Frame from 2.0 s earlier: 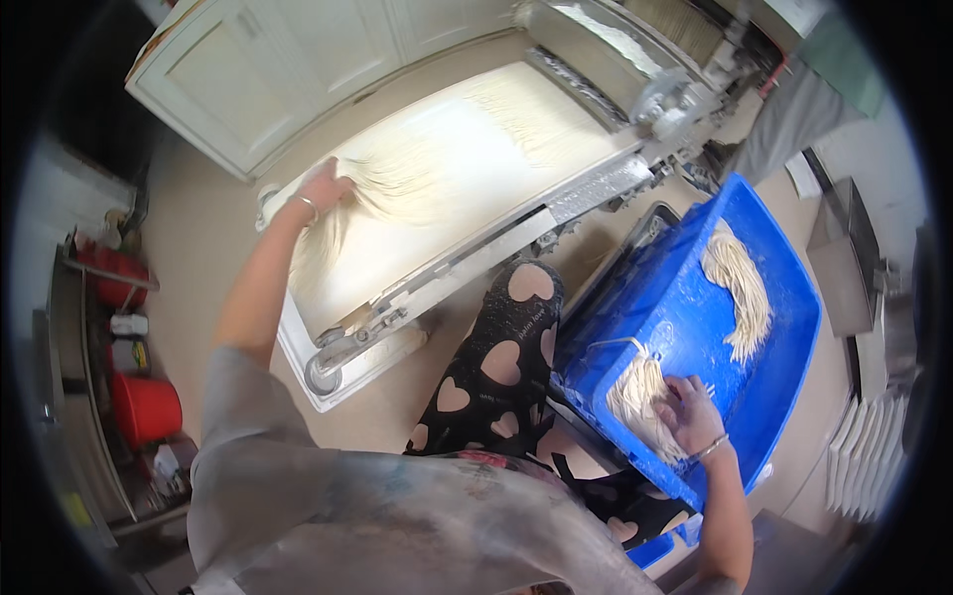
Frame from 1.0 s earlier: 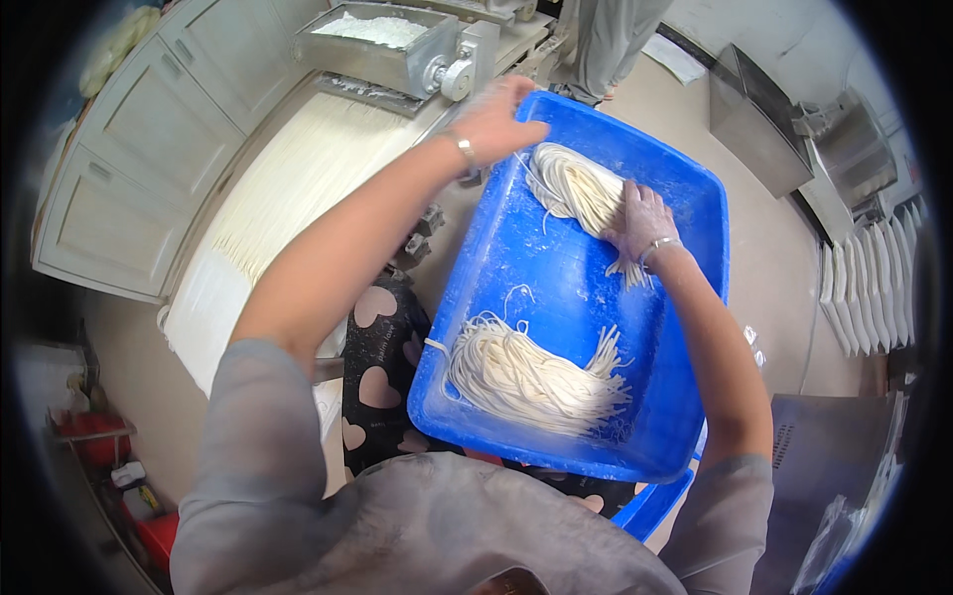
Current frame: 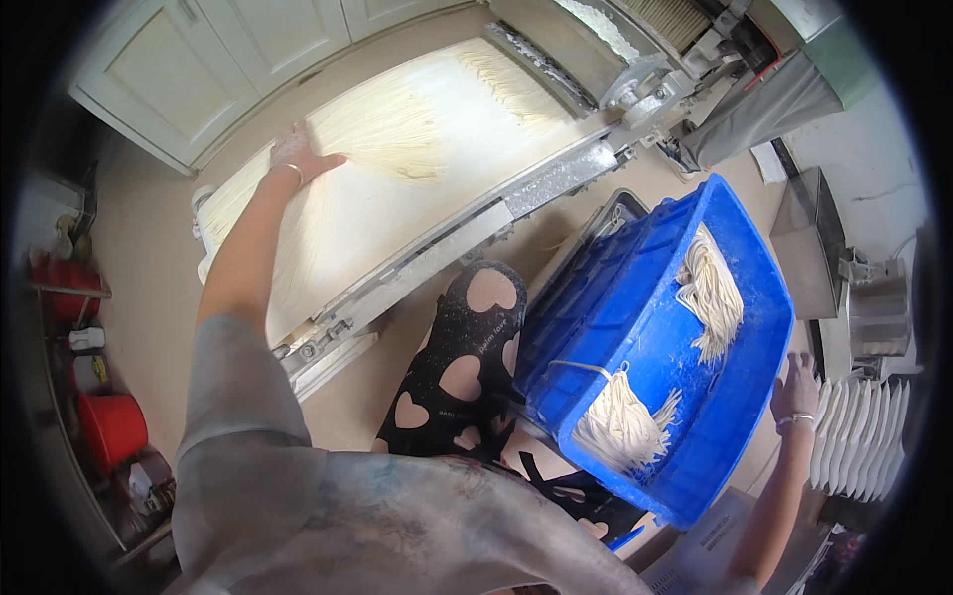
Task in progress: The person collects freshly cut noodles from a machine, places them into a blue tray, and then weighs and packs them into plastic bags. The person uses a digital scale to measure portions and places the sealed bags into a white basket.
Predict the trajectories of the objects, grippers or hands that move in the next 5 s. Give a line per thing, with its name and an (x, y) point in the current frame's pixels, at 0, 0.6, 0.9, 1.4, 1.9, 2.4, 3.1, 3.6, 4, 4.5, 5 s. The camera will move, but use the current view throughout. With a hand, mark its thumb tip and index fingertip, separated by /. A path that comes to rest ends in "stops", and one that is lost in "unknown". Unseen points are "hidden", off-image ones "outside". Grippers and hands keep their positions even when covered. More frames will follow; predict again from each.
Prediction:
bundle of fresh noodles: (325, 156) (288, 184) (669, 145) (694, 272) (697, 273) (697, 273) (697, 273) (697, 273) (697, 273) hidden hidden
bundle of fresh noodles: (509, 83) (509, 83) (509, 83) (509, 83) (401, 129) (335, 157) (271, 198) (335, 124) (835, 260) (728, 284) (722, 282)
small bunch of noodle strands: hidden hidden hidden hidden (717, 260) (724, 280) (804, 416) (598, 385) (598, 385) (598, 385) hidden
bundle of fresh noodles: hidden hidden hidden hidden hidden (507, 128) (507, 128) (507, 128) (507, 128) (507, 128) (310, 168)
left hand: (337, 158)/(303, 126) (280, 175)/(273, 147) (688, 202)/(711, 128) (706, 211)/(705, 169) (414, 188)/(379, 124) (334, 172)/(312, 146) (254, 192)/(253, 181) (327, 96)/(344, 57) (848, 226)/(837, 213) (540, 154)/(541, 113) (319, 170)/(277, 135)
right hand: (783, 364)/(785, 354) (680, 337)/(694, 309) (704, 326)/(795, 258) (714, 321)/(735, 287) (711, 275)/(717, 250) (735, 271)/(735, 256) (837, 408)/(840, 389) (666, 325)/(684, 296) (654, 331)/(678, 303) (670, 321)/(684, 290) (649, 399)/(660, 377)

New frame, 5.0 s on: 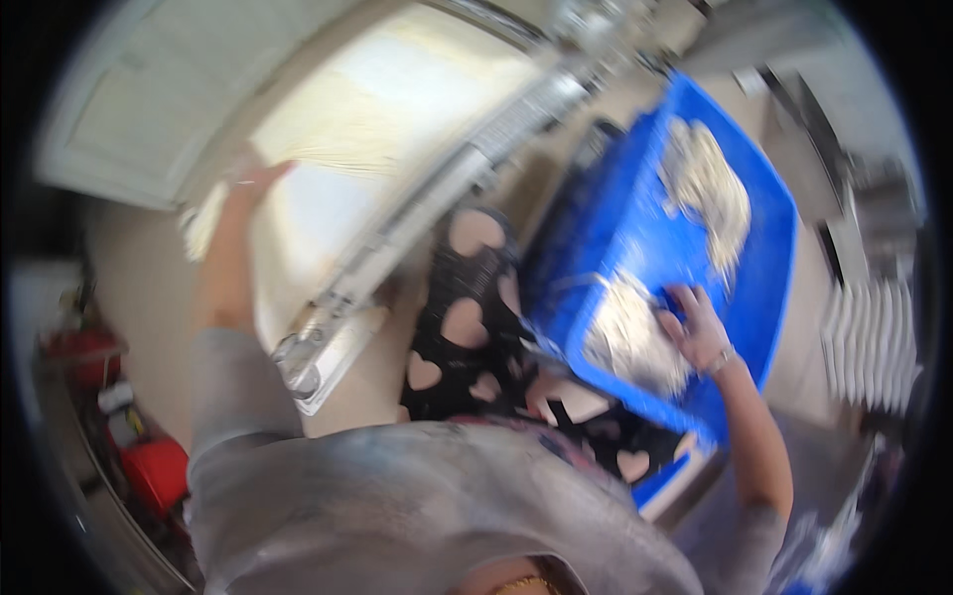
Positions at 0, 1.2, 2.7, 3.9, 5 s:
bundle of fresh noodles: (283, 167) (787, 176) (682, 234) hidden hidden
bundle of fresh noodles: hidden (527, 65) (281, 185) (686, 235) (685, 230)
bundle of fresh noodles: hidden hidden (417, 67) (417, 67) (275, 150)
left hand: (292, 166)/(245, 146) (804, 181)/(780, 158) (269, 190)/(259, 183) (498, 140)/(467, 84) (288, 123)/(271, 97)
right hand: (664, 316)/(670, 292) (734, 201)/(778, 156) (695, 306)/(701, 281) (682, 302)/(681, 291) (667, 293)/(670, 266)

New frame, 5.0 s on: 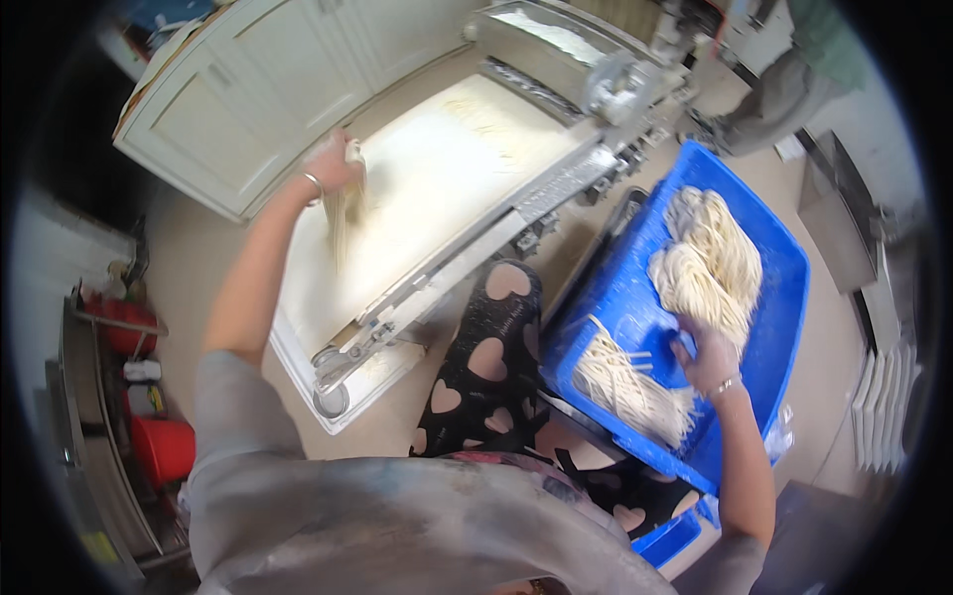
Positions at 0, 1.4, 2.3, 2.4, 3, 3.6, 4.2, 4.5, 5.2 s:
bundle of fresh noodles: (347, 186) (698, 300) (698, 300) (698, 300) (698, 300) hidden hidden hidden hidden
bundle of fresh noodles: (491, 116) (412, 161) (349, 175) (362, 153) (733, 260) (702, 271) (703, 292) stops
bundle of fresh noodles: hidden hidden (501, 130) (501, 130) (501, 130) (501, 130) (384, 184) (368, 185) (320, 235)
small bunch of noodle strands: hidden hidden hidden hidden hidden hidden (720, 270) (744, 277) (816, 327)
left hand: (359, 167)/(346, 141) (449, 198)/(407, 145) (353, 155)/(351, 159) (367, 129)/(367, 133) (745, 237)/(747, 243) (707, 221)/(692, 243) (435, 223)/(397, 175) (377, 193)/(333, 163) (304, 232)/(300, 221)
right hand: (677, 349)/(682, 325) (733, 332)/(755, 298) (746, 307)/(759, 279) (736, 296)/(752, 263) (744, 301)/(755, 282) (714, 268)/(713, 253) (725, 280)/(720, 264) (753, 284)/(742, 260) (861, 329)/(860, 309)

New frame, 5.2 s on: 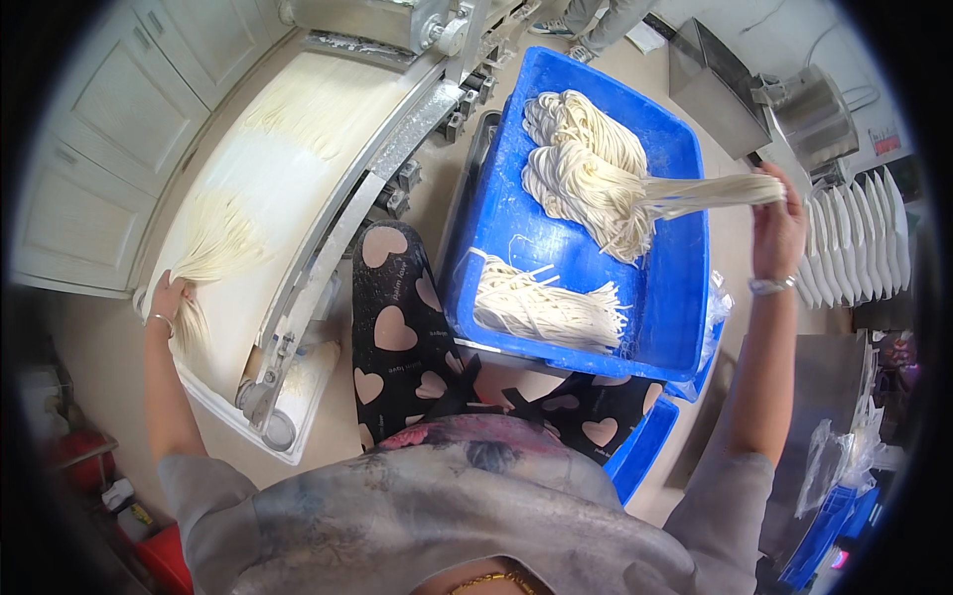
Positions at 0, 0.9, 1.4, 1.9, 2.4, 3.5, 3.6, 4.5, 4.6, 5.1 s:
bundle of fresh noodles: (197, 275) (661, 73) (576, 181) (593, 178) stops
small bunch of noodle strands: (722, 192) (563, 300) (563, 300) hidden hidden hidden hidden hidden hidden hidden
bundle of fresh noodles: (316, 104) (272, 151) (249, 181) (216, 229) (196, 276) (523, 227) (528, 232) (552, 238) stops
bundle of fresh noodles: hidden hidden hidden (301, 92) (301, 92) (301, 92) (301, 92) (215, 241) (208, 250) (407, 33)
left hand: (181, 279)/(175, 270) (648, 50)/(632, 40) (326, 184)/(288, 146) (223, 229)/(185, 218) (191, 277)/(178, 264) (408, 154)/(391, 109) (357, 186)/(326, 137) (225, 259)/(215, 248) (213, 259)/(210, 257) (405, 69)/(426, 20)
right hand: (775, 182)/(767, 164) (629, 123)/(687, 36) (612, 212)/(615, 169) (600, 263)/(593, 234) (554, 309)/(539, 279) (567, 258)/(559, 224) (572, 264)/(564, 241) (589, 265)/(583, 257) (589, 266)/(582, 258) (562, 199)/(629, 41)

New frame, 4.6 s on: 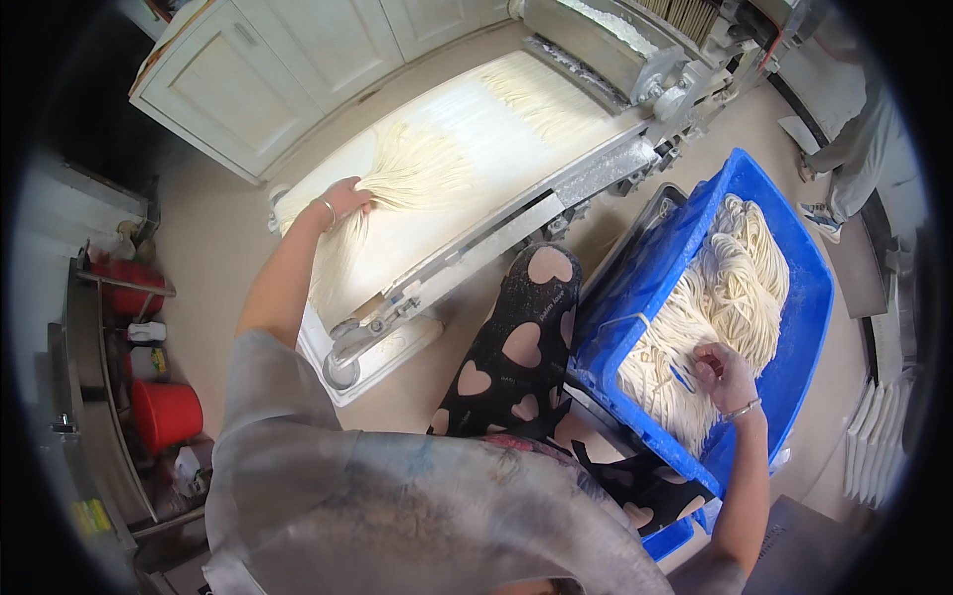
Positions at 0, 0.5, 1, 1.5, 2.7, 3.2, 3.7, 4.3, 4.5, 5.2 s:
bundle of fresh noodles: (372, 186) (702, 122) (695, 327) (699, 334) (699, 334) hidden hidden hidden hidden hidden
bundle of fresh noodles: (533, 97) (533, 97) (533, 97) (435, 135) (677, 92) (686, 323) stops
bundle of fresh noodles: hidden hidden hidden hidden (582, 144) (582, 144) (472, 132) (397, 152) (392, 164) (343, 178)
small bunch of noodle strands: hidden hidden hidden hidden hidden hidden (686, 332) (717, 344) (741, 346) (737, 406)
left hand: (372, 196)/(368, 192) (698, 157)/(708, 112) (712, 260)/(719, 225) (491, 178)/(450, 124) (727, 125)/(714, 94) (718, 272)/(721, 231) (501, 183)/(476, 126) (406, 157)/(379, 130) (390, 180)/(377, 160) (321, 167)/(319, 167)
right hand: (704, 368)/(702, 358) (742, 313)/(832, 203) (705, 380)/(719, 336) (728, 359)/(738, 342) (757, 279)/(851, 202) (711, 382)/(734, 338) (679, 349)/(680, 330) (735, 335)/(735, 321) (762, 333)/(765, 321) (743, 421)/(749, 390)

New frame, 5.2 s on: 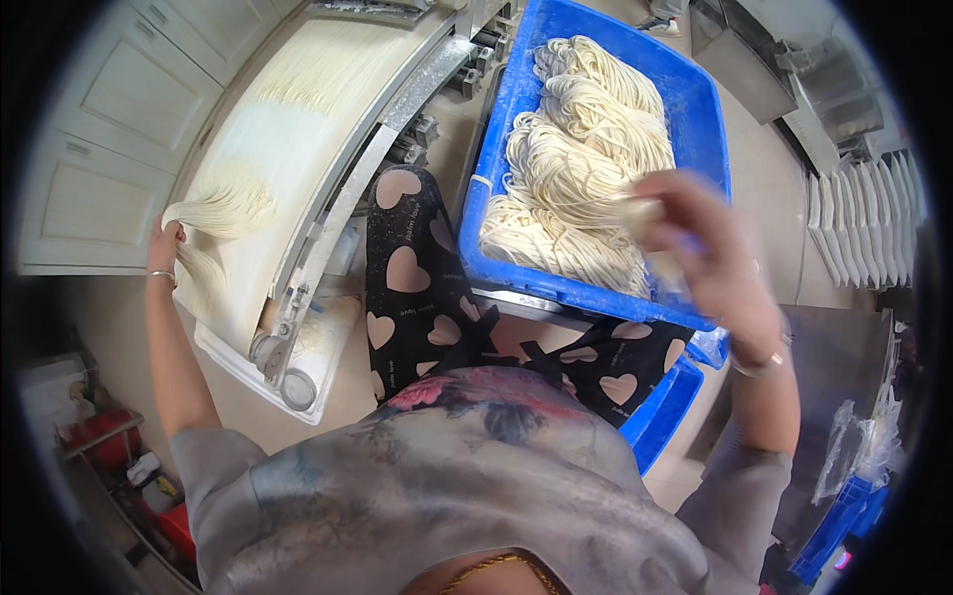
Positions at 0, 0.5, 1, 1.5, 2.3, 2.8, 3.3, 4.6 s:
bundle of fresh noodles: (201, 220) outside (571, 158) (583, 162) (583, 162) (583, 162) hidden hidden
bundle of fresh noodles: (328, 67) (328, 67) (328, 67) (243, 160) (207, 119) (622, 93) (589, 169) (589, 169)
bundle of fresh noodles: hidden hidden hidden (308, 30) (308, 30) (308, 30) (308, 30) (376, 6)
left hand: (177, 222)/(176, 223) outside (427, 63)/(411, 29) (269, 155)/(213, 145) (216, 113)/(200, 83) (626, 84)/(612, 79) (382, 108)/(340, 73) outside
right hand: (657, 233)/(644, 197) (562, 119)/outside (623, 197)/(612, 153) (616, 196)/(620, 153) (615, 149)/(631, 90) (655, 150)/(656, 112) (636, 214)/(649, 167) (541, 101)/outside

